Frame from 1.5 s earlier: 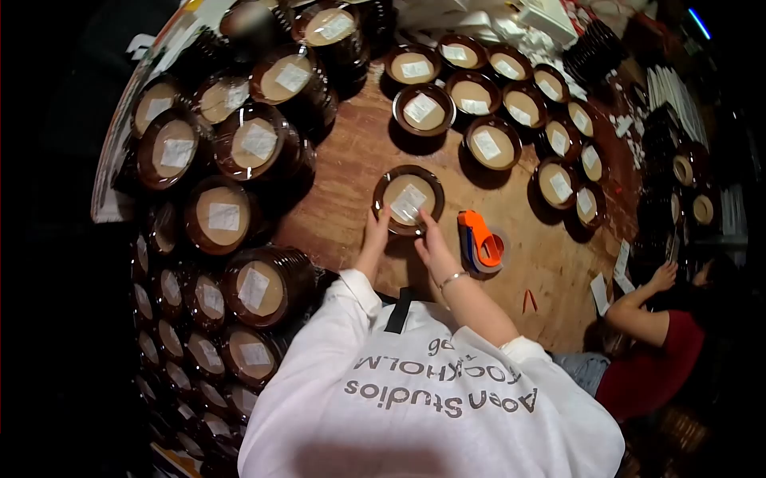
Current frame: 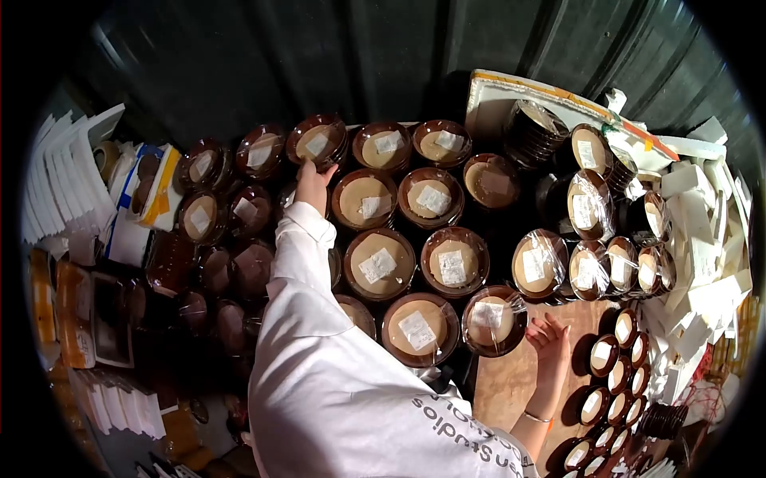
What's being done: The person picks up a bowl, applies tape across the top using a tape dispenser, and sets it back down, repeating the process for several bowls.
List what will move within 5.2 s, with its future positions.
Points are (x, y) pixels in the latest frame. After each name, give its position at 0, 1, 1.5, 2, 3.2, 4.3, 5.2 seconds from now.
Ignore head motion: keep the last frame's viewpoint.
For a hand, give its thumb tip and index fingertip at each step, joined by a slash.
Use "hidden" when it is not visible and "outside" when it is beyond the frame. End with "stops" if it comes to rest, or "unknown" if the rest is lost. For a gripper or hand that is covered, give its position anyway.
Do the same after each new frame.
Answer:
brown ceramic bowl with label: (317, 141) (353, 150) hidden hidden hidden hidden hidden
brown ceramic bowl with label: (592, 405) (592, 405) (592, 405) (582, 401) (533, 401) (536, 398) (539, 396)
orange and blue tape dispenser: (535, 436) (535, 436) (535, 436) (535, 436) (537, 433) (552, 419) (570, 461)
left hand: (308, 153)/(315, 150) (341, 150)/(337, 138) (596, 374)/(606, 349) (536, 411)/(541, 396) (524, 390)/(525, 379) (538, 370)/(539, 377) (587, 457)/(597, 438)
right hand: (570, 327)/(548, 316) (581, 390)/(567, 381) (585, 419)/(572, 416) (576, 411)/(576, 410) (527, 432)/(535, 440) (546, 414)/(545, 423) outside/(559, 452)

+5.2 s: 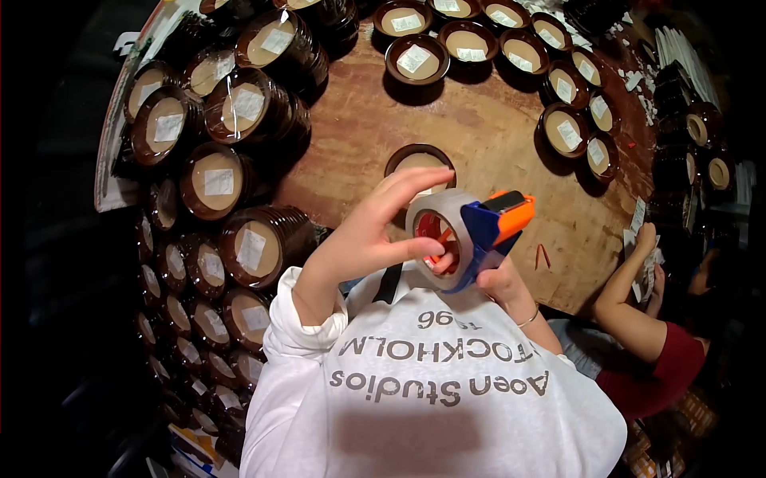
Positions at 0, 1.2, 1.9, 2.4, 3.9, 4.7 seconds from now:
orange and blue tape dispenser: (467, 237) (477, 359) (465, 317) (442, 261) (467, 183) (493, 190)
left hand: (439, 237)/(441, 173) (468, 351)/(446, 328) (459, 299)/(451, 286) (433, 224)/(414, 223) (383, 165)/(378, 166) (386, 171)/(367, 163)
right hand: (483, 285)/(447, 237) (464, 365)/(459, 331) (469, 345)/(455, 303) (459, 305)/(449, 269) (483, 191)/(492, 195) (502, 199)/(507, 200)

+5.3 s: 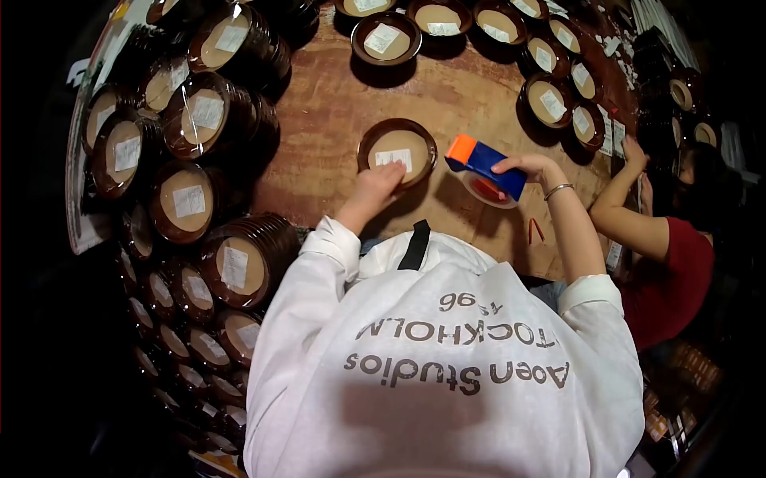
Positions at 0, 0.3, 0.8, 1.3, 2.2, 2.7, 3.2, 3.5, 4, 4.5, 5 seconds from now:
brown ceramic bowl with label: (397, 154) (394, 139) (390, 114) (385, 126) (400, 104) (399, 131) (399, 139) (389, 137) (384, 129) (373, 126) (377, 128)
orange and blue tape dispenser: (486, 171) (477, 159) (477, 191) (444, 178) (442, 146) (443, 135) (448, 124) (437, 134) (441, 153) (447, 198) (440, 196)
left hand: (400, 190)/(404, 171) (397, 175)/(397, 152) (388, 118)/(382, 118) (355, 119)/(357, 116) (375, 101)/(402, 79) (383, 128)/(383, 110) (383, 134)/(380, 120) (375, 133)/(370, 118) (371, 123)/(359, 119) (357, 130)/(346, 133) (356, 129)/(352, 131)
right hand: (493, 172)/(489, 179) (490, 153)/(479, 164) (491, 186)/(477, 193) (455, 166)/(442, 178) (458, 126)/(441, 137) (452, 109)/(437, 121) (457, 91)/(438, 98) (448, 104)/(429, 114) (450, 130)/(431, 151) (452, 190)/(444, 206) (426, 186)/(430, 194)

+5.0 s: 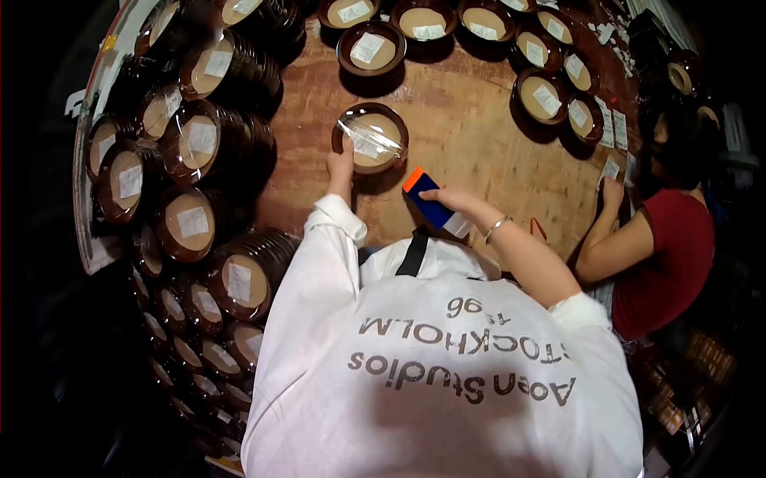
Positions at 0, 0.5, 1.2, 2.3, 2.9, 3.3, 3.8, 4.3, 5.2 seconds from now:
brown ceramic bowl with label: (370, 137) (377, 138) (397, 155) (397, 155) (397, 155) (397, 155) (396, 158) (397, 153) (399, 151)
orange and blue tape dispenser: (434, 202) (477, 173) (444, 183) (439, 140) (438, 134) (443, 137) (452, 136) (457, 132) (487, 182)
left hand: (350, 140)/(346, 142) (343, 111)/(327, 108) (353, 129)/(354, 124) (317, 135)/(320, 143) (360, 154)/(358, 157) (356, 154)/(349, 155) (362, 164)/(351, 162) (376, 182)/(381, 173) (409, 185)/(413, 164)
right hand: (419, 193)/(425, 200) (487, 171)/(475, 181) (451, 212)/(443, 190) (453, 150)/(467, 141) (439, 138)/(459, 130) (442, 137)/(466, 140) (452, 137)/(466, 140) (461, 136)/(468, 141) (486, 181)/(488, 190)

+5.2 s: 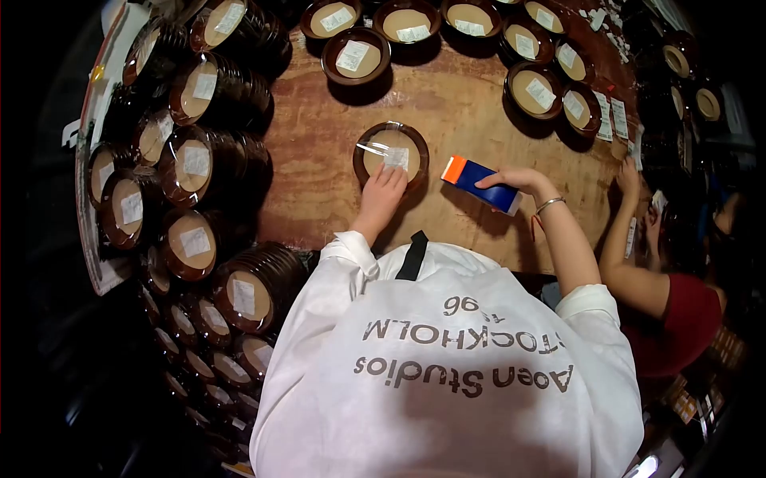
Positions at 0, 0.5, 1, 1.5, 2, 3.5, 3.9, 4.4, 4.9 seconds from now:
brown ceramic bowl with label: (390, 159) (379, 133) (352, 130) (364, 141) (365, 139) (382, 154) (386, 159) (390, 158) (392, 157)
orange and blue tape dispenser: (481, 185) (453, 149) (450, 172) (427, 186) (428, 182) (428, 217) (447, 215) (467, 236) (452, 204)
left hand: (403, 192)/(405, 171) (382, 150)/(372, 141) (328, 118)/(333, 121) (322, 153)/(323, 148) (335, 166)/(327, 132) (368, 157)/(371, 162) (371, 161)/(375, 165) (377, 162)/(381, 166) (417, 205)/(430, 187)
right hand: (479, 184)/(483, 192) (462, 138)/(458, 152) (462, 149)/(451, 163) (436, 163)/(427, 178) (438, 158)/(427, 172) (432, 217)/(426, 231) (450, 220)/(450, 230) (466, 234)/(466, 246) (429, 197)/(439, 207)

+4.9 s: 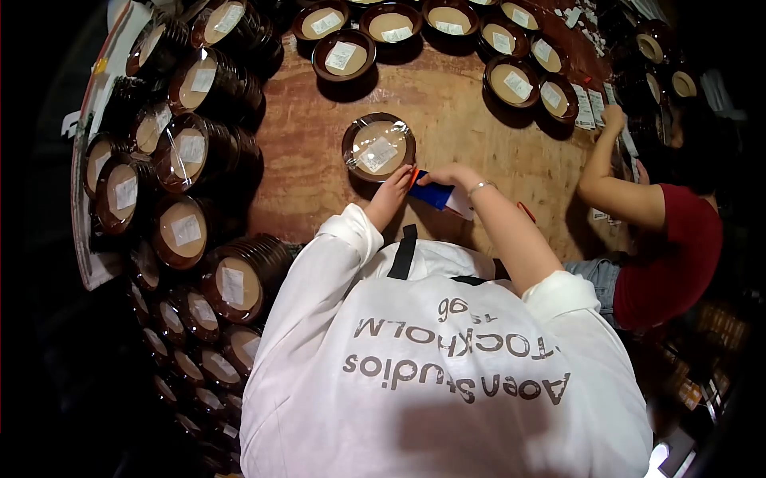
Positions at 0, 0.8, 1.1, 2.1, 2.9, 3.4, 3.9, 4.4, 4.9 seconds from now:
brown ceramic bowl with label: (378, 147) (373, 140) (367, 139) (369, 141) (348, 131) (187, 294) (192, 419) (174, 411) (140, 366)
orange and blue tape dispenser: (438, 192) (430, 181) (471, 162) (452, 187) (452, 187) (452, 187) hidden hidden hidden
left hand: (403, 192)/(416, 175) (390, 199)/(398, 183) (384, 192)/(383, 179) (321, 155)/(344, 144) (319, 156)/(316, 147) (182, 364)/(151, 307) (208, 450)/(196, 423) (186, 446)/(175, 418) (195, 435)/(193, 413)
right hand: (415, 182)/(425, 193) (407, 177)/(414, 165) (430, 172)/(432, 168) (391, 86)/(383, 95) (373, 95)/(362, 106) (201, 245)/(203, 238) (181, 403)/(184, 396) (159, 389)/(163, 381) (133, 357)/(133, 348)

